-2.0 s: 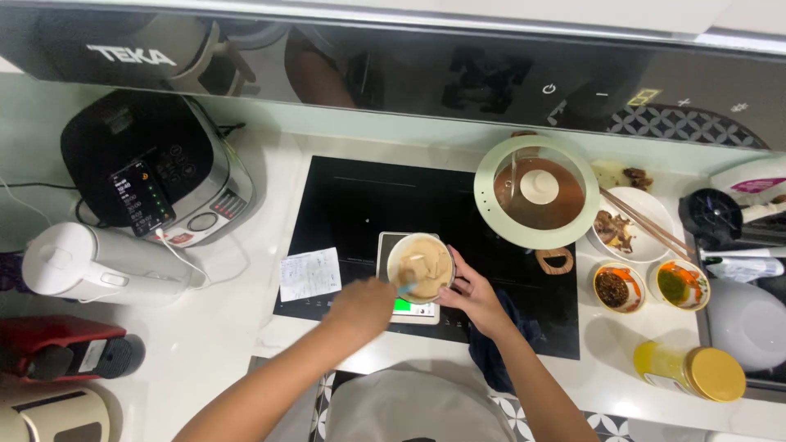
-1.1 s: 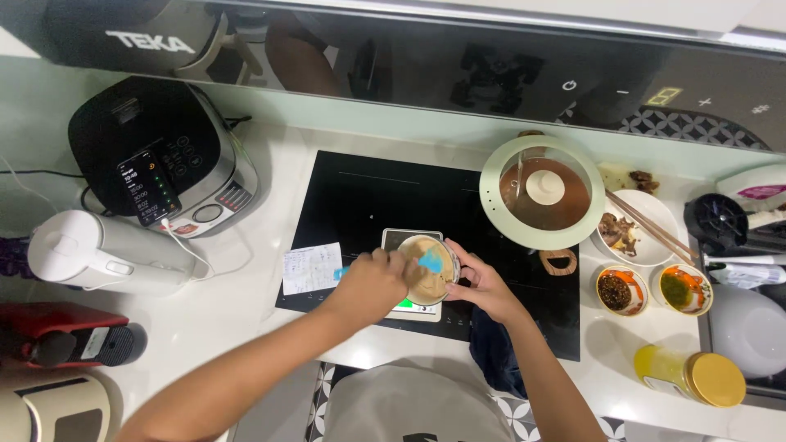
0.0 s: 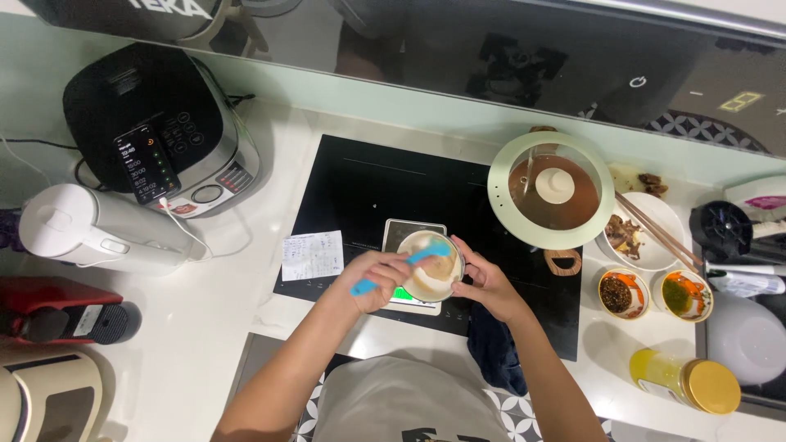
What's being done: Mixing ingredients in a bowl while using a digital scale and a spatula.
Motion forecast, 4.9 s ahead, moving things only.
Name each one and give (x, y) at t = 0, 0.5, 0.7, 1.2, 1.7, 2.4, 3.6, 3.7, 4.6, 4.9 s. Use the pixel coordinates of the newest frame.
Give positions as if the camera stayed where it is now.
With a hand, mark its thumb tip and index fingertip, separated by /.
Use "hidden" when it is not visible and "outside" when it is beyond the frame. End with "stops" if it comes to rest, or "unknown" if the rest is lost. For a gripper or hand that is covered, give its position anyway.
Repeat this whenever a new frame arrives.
blue silicone spatula: (403, 264) (415, 264) (402, 261) (414, 282) (391, 266) (399, 269) (398, 266) (405, 261) stops
left hand: (413, 270)/(425, 276) (391, 296)/(393, 288) (389, 293)/(389, 296) (388, 300)/(390, 291) (368, 277)/(369, 272) (400, 270)/(417, 274) (391, 291)/(395, 270) (382, 290)/(394, 256) (393, 298)/(391, 300) (395, 301)/(395, 296)
right hand: (452, 288)/(455, 239) (449, 278)/(454, 238) (447, 283)/(454, 244) (449, 283)/(456, 241) (443, 288)/(445, 240) (453, 280)/(457, 241) (451, 278)/(459, 243) (450, 279)/(460, 244) (437, 296)/(456, 248) (439, 295)/(455, 246)

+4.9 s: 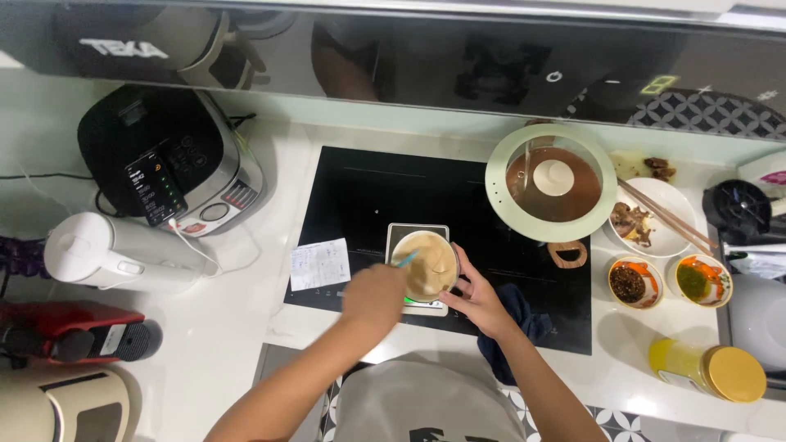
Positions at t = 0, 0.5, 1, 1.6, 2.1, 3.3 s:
blue silicone spatula: (404, 262) (414, 269) (397, 292) (386, 282) (408, 266) (391, 259)
left hand: (396, 305)/(397, 300) (391, 294)/(393, 286) (376, 299)/(379, 302) (385, 286)/(387, 278) (392, 304)/(395, 300) (369, 267)/(389, 238)
right hand: (441, 296)/(455, 246) (444, 289)/(449, 239) (440, 288)/(443, 237) (451, 286)/(454, 239) (442, 288)/(451, 246) (456, 287)/(460, 257)

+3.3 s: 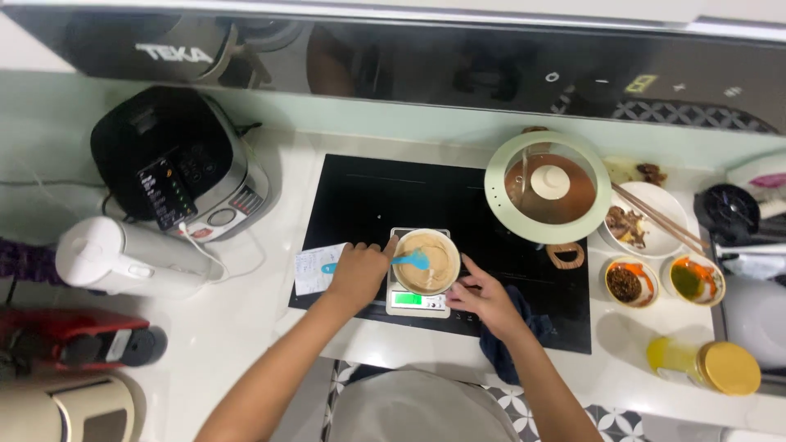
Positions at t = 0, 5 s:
left hand: (374, 268)/(393, 240) outside
right hand: (458, 287)/(462, 259) outside

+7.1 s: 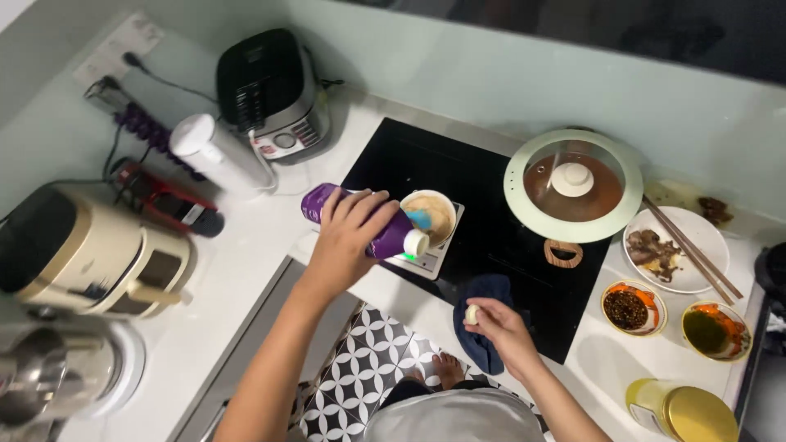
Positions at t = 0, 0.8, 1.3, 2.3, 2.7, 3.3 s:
purple cream bottle: (362, 221) (378, 156) stops
white bottle cap: (472, 316) (471, 289) (470, 287) (470, 286) (470, 285) (467, 274)
left hand: (386, 254)/(396, 206) (382, 172)/(409, 157) (390, 174)/(413, 160) (389, 172)/(415, 157) (388, 173)/(415, 157) (390, 184)/(405, 137)
right hand: (479, 310)/(469, 302) (476, 286)/(468, 281) (475, 283)/(468, 279) (475, 281)/(468, 277) (475, 281)/(468, 277) (471, 269)/(465, 262)

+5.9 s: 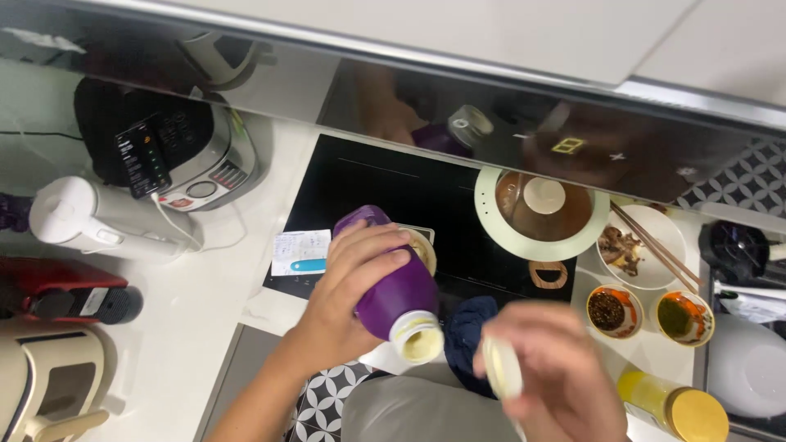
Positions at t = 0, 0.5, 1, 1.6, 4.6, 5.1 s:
purple cream bottle: (387, 282) (413, 368) (349, 361) outside hidden hidden
white bottle cap: (501, 366) (465, 353) (409, 329) (486, 377) hidden hidden
left hand: (417, 318)/(404, 256) (428, 399)/(444, 320) (384, 381)/(379, 312) outside/(512, 412) unknown
right hand: outside/(478, 396) (488, 372)/(469, 346) (440, 339)/(444, 314) (498, 389)/(508, 352) unknown

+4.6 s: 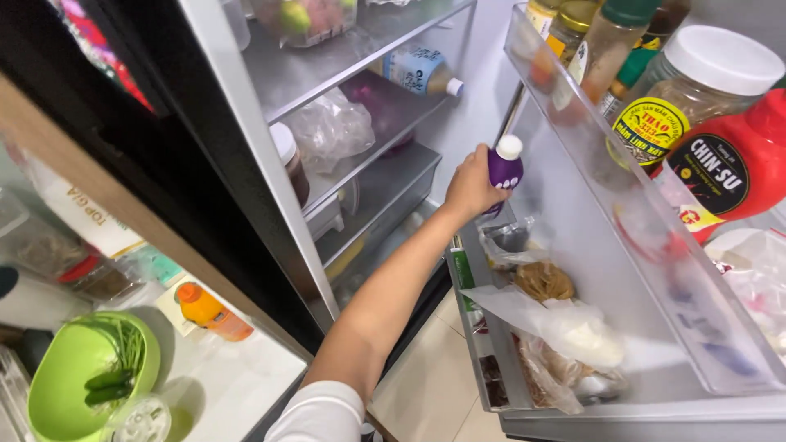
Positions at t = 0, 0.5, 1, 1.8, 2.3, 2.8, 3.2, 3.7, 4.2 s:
purple cream bottle: (501, 178) (433, 242) hidden hidden hidden hidden hidden hidden hidden
refrigerator door: (626, 246) (448, 297) hidden hidden hidden hidden hidden hidden hidden
left hand: (511, 191)/(488, 155) (394, 415)/(385, 394) outside unknown

